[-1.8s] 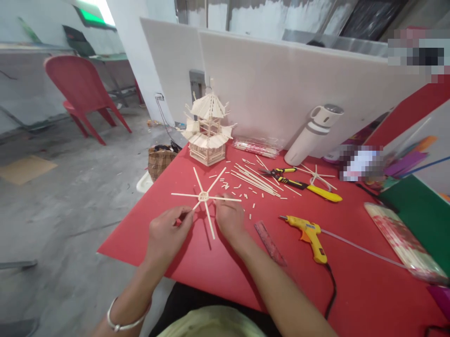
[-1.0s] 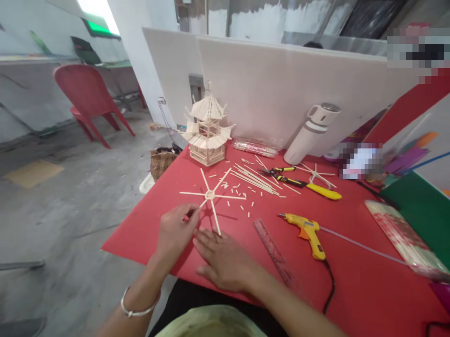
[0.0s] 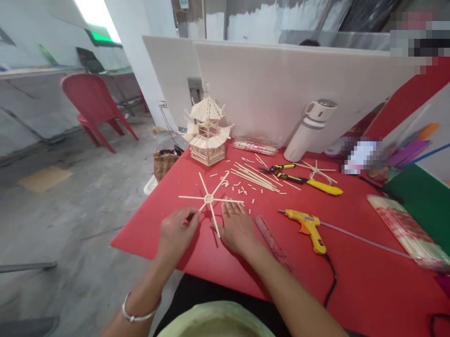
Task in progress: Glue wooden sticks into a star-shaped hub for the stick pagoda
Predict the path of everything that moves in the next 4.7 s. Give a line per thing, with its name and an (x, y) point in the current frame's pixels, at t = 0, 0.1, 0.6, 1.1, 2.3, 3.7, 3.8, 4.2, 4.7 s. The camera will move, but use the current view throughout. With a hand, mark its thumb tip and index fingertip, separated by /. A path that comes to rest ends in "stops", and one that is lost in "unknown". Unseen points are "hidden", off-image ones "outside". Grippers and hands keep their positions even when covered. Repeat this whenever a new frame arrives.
six-spoke wooden stick star: (209, 198) (206, 199) (205, 198) (209, 200) (211, 206) (208, 208) (212, 210) stops
left hand: (196, 213)/(197, 216) (195, 212)/(196, 215) (195, 214)/(196, 216) (196, 214)/(197, 218) (198, 219)/(200, 224) (197, 221)/(198, 226) (199, 222)/(199, 227) (201, 224)/(202, 227) (197, 218)/(198, 220)
right hand: (210, 231)/(222, 209) (206, 239)/(214, 213) (207, 248)/(213, 222) (199, 247)/(207, 223) (240, 218)/(241, 206) (265, 239)/(264, 242) (272, 238)/(269, 232) (256, 232)/(265, 245) (251, 229)/(252, 230)

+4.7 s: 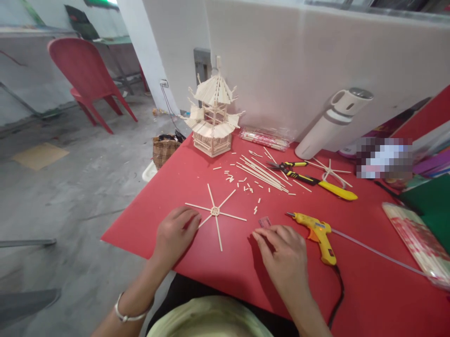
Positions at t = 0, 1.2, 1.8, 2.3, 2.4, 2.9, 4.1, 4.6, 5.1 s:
left hand: (197, 216)/(199, 218) (192, 212)/(195, 213) (192, 212)/(195, 213) (192, 211)/(194, 214) (192, 211)/(194, 214) (189, 209)/(191, 212) (189, 212)/(193, 214) stops
right hand: (257, 233)/(257, 233) (235, 218)/(235, 217) (233, 220)/(233, 220) (230, 222)/(228, 223) (230, 223)/(227, 224) (240, 221)/(232, 211) (234, 223)/(228, 214) (232, 223)/(229, 218) (233, 225)/(229, 222)

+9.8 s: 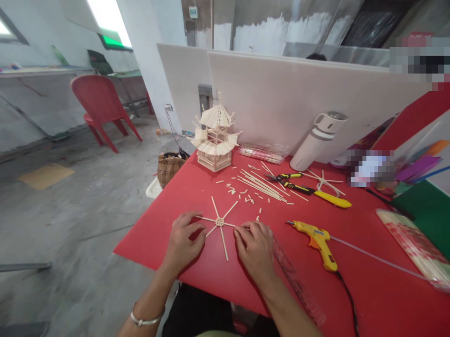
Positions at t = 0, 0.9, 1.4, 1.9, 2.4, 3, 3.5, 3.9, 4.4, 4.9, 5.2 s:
left hand: (202, 229)/(205, 232) (202, 229)/(205, 232) (202, 229)/(205, 232) (205, 238)/(204, 238) (200, 235)/(202, 236) stops

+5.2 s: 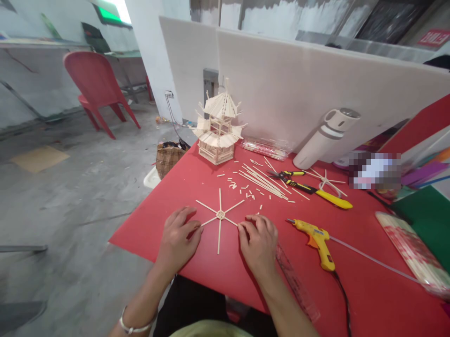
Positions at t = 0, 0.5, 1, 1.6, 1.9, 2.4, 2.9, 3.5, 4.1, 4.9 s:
left hand: (197, 225)/(200, 229) (198, 226)/(200, 228) (198, 226)/(200, 228) (198, 226)/(200, 229) (198, 226)/(200, 229) (198, 224)/(201, 227) (217, 185)/(219, 186) (220, 191)/(222, 194) (221, 194)/(224, 200) (220, 195)/(223, 200)
right hand: (243, 225)/(241, 227) (243, 225)/(241, 227) (244, 224)/(243, 223) (260, 215)/(258, 211) (256, 214)/(255, 212) (255, 214)/(254, 214) (254, 207)/(252, 208) (246, 202)/(244, 204) (247, 204)/(245, 206) (245, 206)/(243, 207)

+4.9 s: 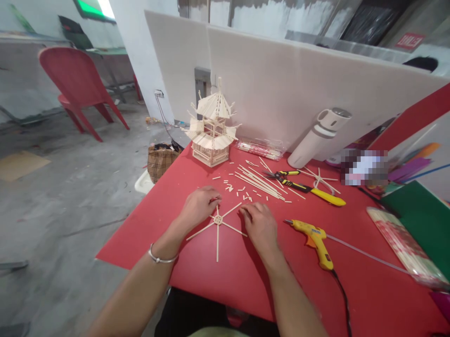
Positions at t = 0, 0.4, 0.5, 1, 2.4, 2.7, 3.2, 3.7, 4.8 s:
yellow and black cutting pliers: (285, 179) (285, 179) (285, 179) (285, 179) (285, 179) (285, 179) (285, 179) (290, 177) (321, 227)
left hand: (217, 199)/(220, 205) (218, 200)/(221, 205) (218, 200)/(221, 205) (218, 201)/(220, 206) (244, 196)/(242, 199) (244, 189)/(244, 192) (240, 186)/(240, 189) (236, 187)/(238, 189) (252, 215)/(250, 216)
right hand: (243, 209)/(241, 210) (243, 210)/(240, 211) (242, 210)/(240, 211) (242, 210)/(240, 211) (314, 206)/(309, 201) (299, 191)/(293, 169) (293, 187)/(290, 175) (298, 187)/(296, 170) (335, 242)/(298, 235)

